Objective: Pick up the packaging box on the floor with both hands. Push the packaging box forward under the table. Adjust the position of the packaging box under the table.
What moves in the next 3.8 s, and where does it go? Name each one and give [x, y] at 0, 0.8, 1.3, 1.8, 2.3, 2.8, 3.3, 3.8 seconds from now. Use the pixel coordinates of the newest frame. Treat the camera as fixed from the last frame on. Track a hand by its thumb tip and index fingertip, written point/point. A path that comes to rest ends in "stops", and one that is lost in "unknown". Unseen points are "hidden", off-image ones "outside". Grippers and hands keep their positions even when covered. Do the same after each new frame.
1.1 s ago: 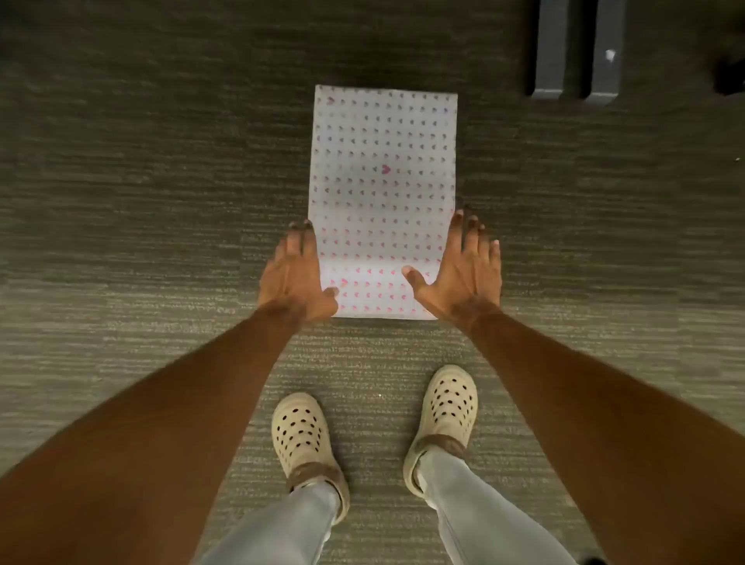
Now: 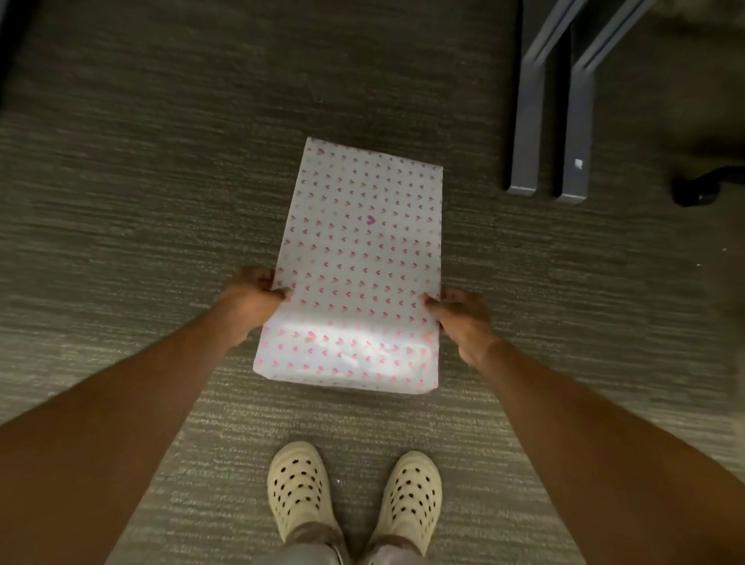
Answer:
white box with pink heart pattern: [359, 268] [399, 140] [408, 98] [406, 103] stops
left hand: [291, 289]/[284, 281] [343, 147]/[340, 144] [353, 101]/[348, 102] [352, 103]/[345, 104] [386, 100]/[360, 33] [401, 95]/[378, 11] [397, 102]/[378, 26] [372, 112]/[355, 67]
right hand: [418, 294]/[425, 295] [451, 153]/[457, 158] [456, 106]/[464, 113] [451, 110]/[462, 114] [438, 100]/[477, 54] [433, 92]/[480, 29] [438, 94]/[486, 35] [450, 105]/[480, 71]

